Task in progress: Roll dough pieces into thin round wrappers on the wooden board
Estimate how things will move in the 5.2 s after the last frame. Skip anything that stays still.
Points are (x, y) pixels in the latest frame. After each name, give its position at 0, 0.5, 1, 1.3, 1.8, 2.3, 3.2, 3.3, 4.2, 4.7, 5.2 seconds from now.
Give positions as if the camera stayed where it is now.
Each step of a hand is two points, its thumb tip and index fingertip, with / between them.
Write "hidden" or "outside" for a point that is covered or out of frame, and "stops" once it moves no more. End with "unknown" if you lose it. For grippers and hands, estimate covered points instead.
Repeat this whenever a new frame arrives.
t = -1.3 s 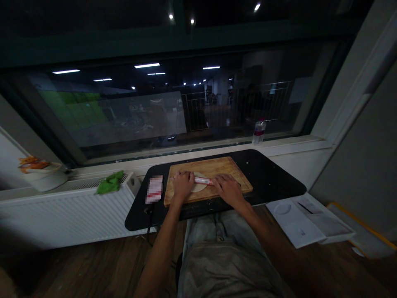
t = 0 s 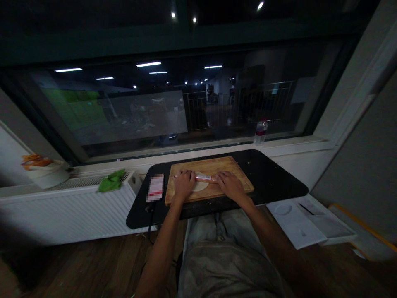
wooden rolling pin with red and white label: (202, 178) (202, 179) (202, 180) (201, 178) (200, 175) (199, 176) (200, 188) (200, 188) (200, 189) (199, 181) (199, 182)
left hand: (193, 173)/(193, 176) (193, 172)/(193, 176) (193, 173)/(193, 176) (193, 172)/(192, 176) (187, 171)/(188, 176) (187, 173)/(186, 176) (190, 186)/(189, 183) (190, 188)/(189, 183) (191, 186)/(190, 182) (189, 174)/(188, 174) (190, 176)/(187, 181)
right hand: (216, 176)/(215, 177) (217, 182)/(215, 178) (217, 185)/(215, 177) (214, 178)/(214, 176) (211, 168)/(212, 172) (210, 170)/(211, 174) (215, 182)/(211, 182) (215, 183)/(211, 181) (213, 179)/(212, 182) (208, 169)/(210, 172) (208, 172)/(210, 175)

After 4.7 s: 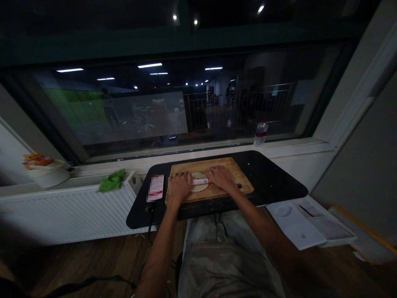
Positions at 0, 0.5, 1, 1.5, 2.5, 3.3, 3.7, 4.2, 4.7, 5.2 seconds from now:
left hand: (189, 175)/(188, 175) (190, 177)/(187, 181) (190, 182)/(189, 184) (190, 180)/(189, 180) (190, 178)/(188, 181) (191, 177)/(189, 180) stops
right hand: (209, 170)/(210, 173) (208, 173)/(210, 176) (211, 178)/(212, 181) (211, 176)/(212, 179) (210, 174)/(212, 177) (210, 173)/(211, 176) (208, 168)/(210, 172) (211, 171)/(212, 173) (212, 177)/(214, 181) (211, 173)/(213, 176)

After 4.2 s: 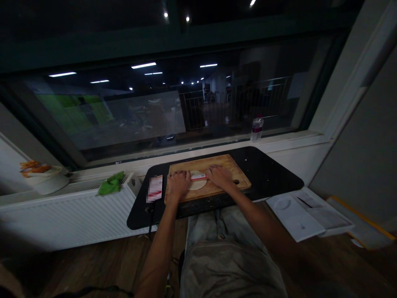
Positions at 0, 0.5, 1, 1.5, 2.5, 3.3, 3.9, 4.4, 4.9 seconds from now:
right hand: (209, 168)/(210, 171) (210, 175)/(212, 178) (209, 170)/(211, 174) (210, 173)/(212, 176) (209, 173)/(212, 177) (210, 169)/(212, 172) (208, 177)/(210, 179) (209, 171)/(210, 174) (208, 177)/(210, 179)

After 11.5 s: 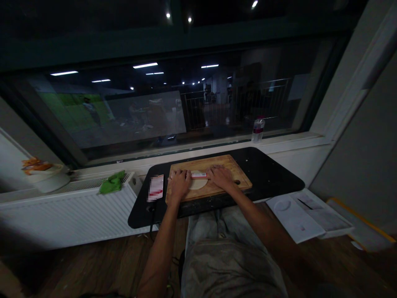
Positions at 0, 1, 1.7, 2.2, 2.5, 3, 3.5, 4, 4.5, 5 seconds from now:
wooden rolling pin with red and white label: (198, 175) (198, 176) (198, 179) (198, 183) (197, 184) (198, 183) (198, 177) (198, 179) (197, 184) (197, 182)
right hand: (208, 169)/(210, 173) (207, 170)/(210, 174) (209, 175)/(212, 177) (207, 189)/(208, 178) (204, 195)/(207, 182) (204, 189)/(207, 177) (208, 171)/(209, 170) (210, 175)/(211, 178) (209, 192)/(206, 180) (207, 186)/(206, 178)

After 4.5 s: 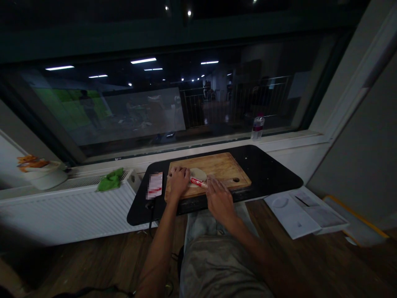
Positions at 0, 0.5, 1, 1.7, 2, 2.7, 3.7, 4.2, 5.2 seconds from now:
right hand: (208, 190)/(206, 178) (206, 183)/(205, 175) (210, 168)/(210, 169) (209, 173)/(210, 174) (208, 177)/(210, 173) (207, 182)/(206, 174) (209, 169)/(210, 171) (209, 174)/(210, 175) (208, 175)/(208, 176)

